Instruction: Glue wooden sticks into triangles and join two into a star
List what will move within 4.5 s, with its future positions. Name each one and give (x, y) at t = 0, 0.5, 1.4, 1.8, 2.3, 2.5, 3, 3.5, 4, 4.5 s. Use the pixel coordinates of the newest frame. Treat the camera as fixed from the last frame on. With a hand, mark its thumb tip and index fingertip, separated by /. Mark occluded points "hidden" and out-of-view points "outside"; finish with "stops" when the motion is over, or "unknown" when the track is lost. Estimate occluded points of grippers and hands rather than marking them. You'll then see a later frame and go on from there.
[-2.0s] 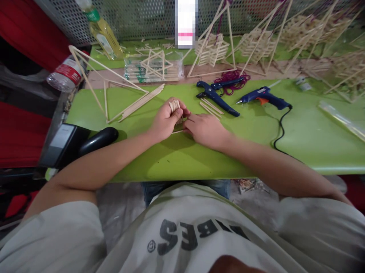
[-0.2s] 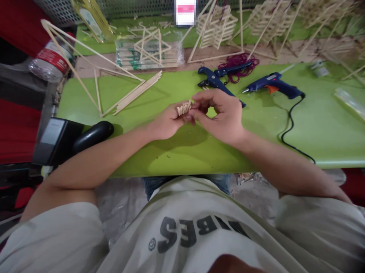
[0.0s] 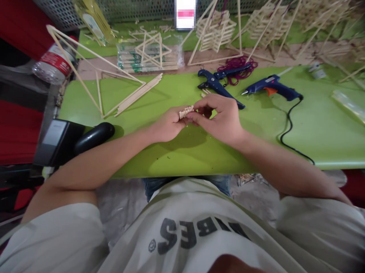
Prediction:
bundle of short wooden sticks: (186, 113) (184, 110) (186, 112) (177, 103) (167, 99) (163, 98) stops
thin wooden stick: hidden hidden hidden (193, 111) (193, 110) (190, 114) (191, 110) (189, 113) (190, 114) (194, 83)
left hand: (201, 119)/(198, 122) (201, 116)/(197, 120) (194, 117)/(191, 122) (186, 103)/(184, 113) (184, 117)/(188, 102) (195, 107)/(191, 112) (187, 113)/(193, 106) (187, 110)/(193, 112) (188, 113)/(187, 121) (178, 89)/(177, 98)
right hand: (189, 114)/(191, 113) (193, 111)/(194, 114) (187, 113)/(189, 112) (196, 101)/(201, 104) (193, 101)/(199, 106) (186, 108)/(194, 109) (187, 108)/(193, 109) (191, 108)/(191, 113) (193, 110)/(190, 115) unknown

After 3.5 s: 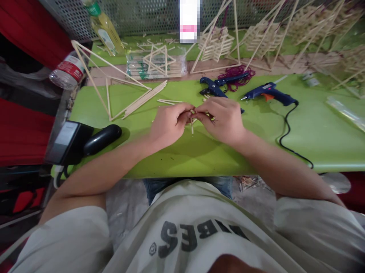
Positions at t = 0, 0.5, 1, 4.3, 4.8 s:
thin wooden stick: (192, 116) (193, 117) (198, 89) (154, 59) (154, 58)
left hand: (191, 113)/(196, 115) (192, 116)/(191, 123) (183, 94)/(181, 102) unknown

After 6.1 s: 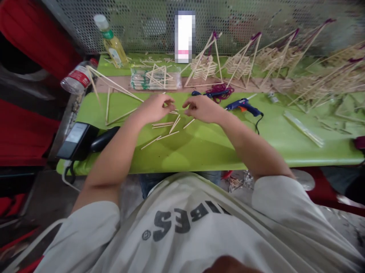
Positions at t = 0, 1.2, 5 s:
bundle of short wooden sticks: (173, 112) (173, 112) (173, 120)
right hand: (186, 115)/(184, 112) (176, 139)/(176, 141) unknown

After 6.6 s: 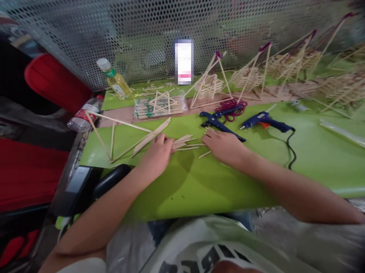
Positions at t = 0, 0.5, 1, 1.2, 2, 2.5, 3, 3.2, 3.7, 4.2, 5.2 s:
bundle of short wooden sticks: (182, 142) (184, 143) (185, 143) (188, 143) (180, 133) (177, 135) (180, 134) (177, 135) stops
left hand: (173, 150)/(175, 145) (178, 156)/(178, 145) (178, 148)/(182, 140) (178, 146)/(183, 142) (175, 134)/(177, 132) (197, 157)/(201, 158) (175, 143)/(175, 144) (182, 149)/(180, 148) (187, 158)/(185, 156) (189, 158)/(186, 157) (196, 156)/(190, 157)
right hand: (214, 144)/(205, 145) (196, 152)/(196, 143) (195, 146)/(192, 143) (194, 144)/(193, 142) unknown

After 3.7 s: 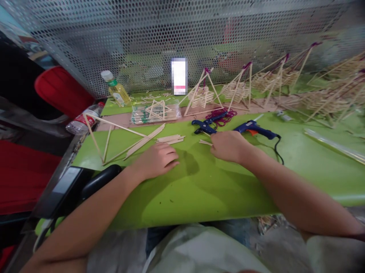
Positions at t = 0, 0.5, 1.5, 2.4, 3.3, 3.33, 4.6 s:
short wooden stick: hidden hidden (183, 175) (174, 172) stops
short wooden stick: hidden hidden (187, 164) (184, 181) (185, 172) stops
left hand: (179, 162)/(178, 161) (181, 162)/(179, 162) (186, 159)/(181, 161) (170, 156)/(170, 160) (174, 177)/(174, 159) stops
right hand: (215, 145)/(217, 148) (217, 144)/(212, 146) (189, 164)/(195, 169) (189, 173)/(186, 174) (192, 165)/(192, 162) (192, 165)/(192, 162) (173, 136)/(172, 116)

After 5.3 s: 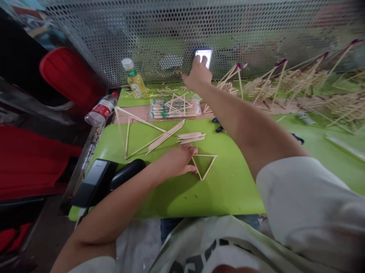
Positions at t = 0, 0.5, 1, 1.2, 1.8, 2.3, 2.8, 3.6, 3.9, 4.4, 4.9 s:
short wooden stick: (197, 168) (196, 167) (196, 171) (192, 171) (192, 172) (192, 165) (194, 160) (198, 156) (198, 156) stops
short wooden stick: (209, 168) (209, 168) (205, 174) (204, 174) (202, 171) (201, 168) (206, 168) (207, 170) (205, 172) (208, 170) (208, 168)
left hand: (195, 170)/(194, 156) (194, 170)/(194, 155) (194, 158)/(193, 157) (193, 156)/(193, 158) (187, 156)/(193, 158) (194, 149)/(198, 153) (193, 173)/(192, 163) (185, 170)/(191, 174) (189, 172)/(191, 174) (190, 170)/(192, 174) (196, 170)/(193, 172)
right hand: (184, 76)/(191, 64) (201, 141)/(201, 137) (211, 167)/(208, 167) (210, 165)/(209, 168) (213, 166)/(209, 169) (215, 165)/(208, 169) (216, 168)/(212, 163) (222, 166)/(215, 170) (222, 167)/(214, 170) (218, 166)/(215, 167) (223, 165)/(219, 169)

